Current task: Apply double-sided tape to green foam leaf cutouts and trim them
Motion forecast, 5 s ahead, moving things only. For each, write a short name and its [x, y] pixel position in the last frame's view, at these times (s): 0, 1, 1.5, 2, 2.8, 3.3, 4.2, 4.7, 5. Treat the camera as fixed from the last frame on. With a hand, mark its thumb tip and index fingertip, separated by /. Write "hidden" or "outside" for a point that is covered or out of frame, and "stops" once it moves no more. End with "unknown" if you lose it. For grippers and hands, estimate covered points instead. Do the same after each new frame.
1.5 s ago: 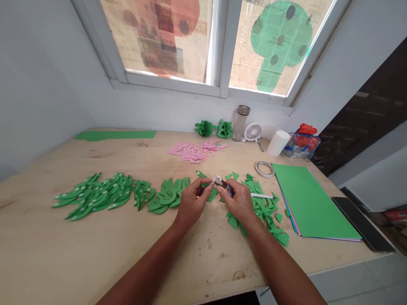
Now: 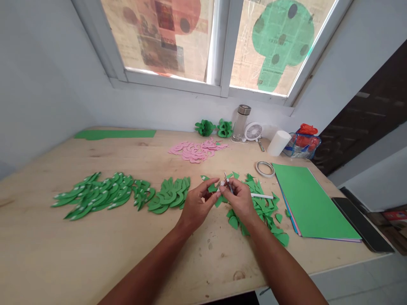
small dark thread snips: [228, 185] [234, 182] [233, 181] [243, 177] [245, 175] [248, 173] [227, 189] [227, 189] [224, 190]
thin white double-sided tape roll: hidden [221, 189] [221, 189] [227, 187] [227, 182] [230, 181] [241, 183] stops
left hand: [220, 194]/[219, 180] [220, 194]/[219, 181] [221, 195]/[221, 182] [210, 186]/[211, 184] [208, 183]/[207, 186] [204, 182]/[203, 183] [213, 186]/[210, 189] [213, 187]/[212, 188] [209, 184]/[205, 184]
right hand: [220, 189]/[222, 191] [226, 183]/[225, 179] [222, 184]/[224, 176] [231, 178]/[232, 172] [234, 178]/[234, 171] [237, 176]/[238, 169] [217, 191]/[220, 196] [218, 189]/[221, 195] [216, 191]/[216, 196]

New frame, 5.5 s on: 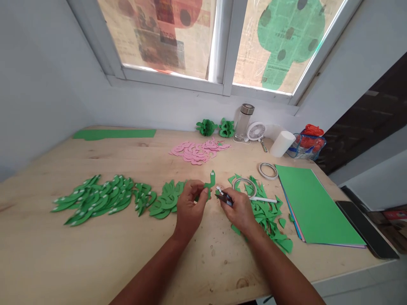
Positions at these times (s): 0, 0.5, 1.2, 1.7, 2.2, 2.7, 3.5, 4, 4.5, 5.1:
small dark thread snips: [225, 197] [222, 197] [221, 197] [229, 193] [233, 194] [233, 194] [236, 193] [232, 194] [232, 194] [229, 195]
curved green foam leaf cutout: [210, 184] [215, 183] [216, 183] [212, 183] [219, 188] [221, 188] [222, 190] [220, 191] stops
left hand: [210, 191]/[204, 188] [211, 191]/[215, 189] [214, 193]/[215, 193] [212, 191]/[211, 190] [219, 195]/[218, 195] [220, 195]/[219, 195] [220, 197]/[218, 186] [220, 196]/[217, 191] [218, 194]/[218, 193] [216, 192]/[217, 192]
right hand: [222, 200]/[218, 199] [226, 202]/[221, 197] [225, 202]/[223, 200] [226, 195]/[226, 197] [221, 196]/[221, 197] [222, 196]/[223, 198] [224, 196]/[228, 199] [222, 197]/[225, 200] stops

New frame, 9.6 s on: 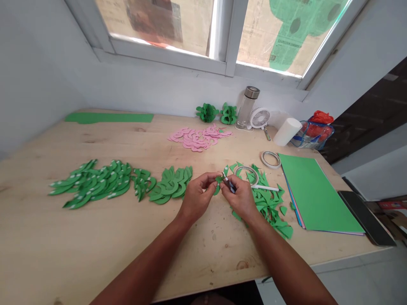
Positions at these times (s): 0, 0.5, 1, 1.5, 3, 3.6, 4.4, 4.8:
curved green foam leaf cutout: [219, 180] [219, 181] [219, 182] [220, 181] [222, 178] [224, 176] [217, 166] [209, 160]
left hand: [218, 184]/[222, 179] [218, 184]/[222, 179] [218, 184]/[221, 179] [219, 186]/[222, 177] [221, 185]/[222, 179] [222, 188]/[224, 186] [215, 182]/[218, 178] [212, 178]/[213, 174]
right hand: [222, 187]/[224, 190] [222, 187]/[224, 190] [223, 187]/[224, 190] [222, 188]/[223, 189] [224, 184]/[225, 187] [226, 182]/[228, 185] [225, 184]/[222, 179] [224, 186]/[222, 179]

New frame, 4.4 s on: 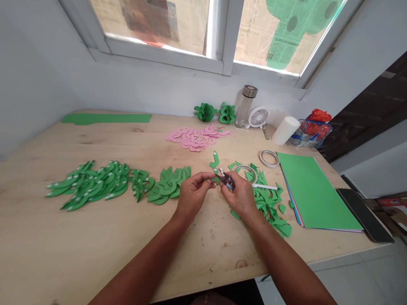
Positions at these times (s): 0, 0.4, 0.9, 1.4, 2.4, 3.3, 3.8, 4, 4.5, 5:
small dark thread snips: [225, 179] [223, 180] [220, 182] [218, 184] [219, 186] [217, 190] [218, 189] [219, 188] [226, 180] [226, 178]
curved green foam leaf cutout: [215, 165] [207, 160] [207, 160] [212, 164] [214, 163] [215, 181] [215, 181] [207, 196] [218, 194] [218, 194]
left hand: [213, 181]/[216, 178] [209, 177]/[211, 174] [209, 177]/[211, 172] [213, 178]/[213, 177] [211, 179]/[212, 178] [210, 176]/[208, 174] [207, 174]/[205, 172] [211, 176]/[209, 176] [212, 177]/[210, 177] [217, 182]/[218, 180]
right hand: [223, 184]/[221, 179] [222, 185]/[221, 178] [221, 187]/[219, 179] [220, 189]/[219, 184] [217, 191]/[217, 189] [214, 195]/[218, 196] [213, 196]/[216, 197] [212, 196]/[212, 194] [218, 186]/[216, 181] [220, 183]/[219, 183]

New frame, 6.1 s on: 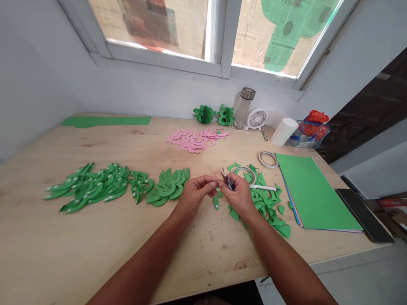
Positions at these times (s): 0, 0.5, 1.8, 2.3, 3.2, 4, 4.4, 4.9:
small dark thread snips: [226, 180] [231, 178] [241, 172] [239, 172] [230, 179] stops
curved green foam leaf cutout: [217, 195] [218, 195] [220, 195] [218, 188] [221, 172] [223, 175] [222, 172] [224, 170]
left hand: [218, 184]/[220, 181] [219, 188]/[222, 182] [223, 186]/[224, 183] [219, 178]/[217, 180] [215, 182]/[209, 181] [217, 183]/[214, 181] [218, 184]/[215, 181] [220, 186]/[219, 183]
right hand: [220, 184]/[223, 188] [222, 182]/[225, 185] [232, 174]/[234, 178] [231, 174]/[232, 179] [221, 181]/[224, 185] [222, 180]/[224, 184] [220, 183]/[221, 186] [219, 183]/[220, 185]

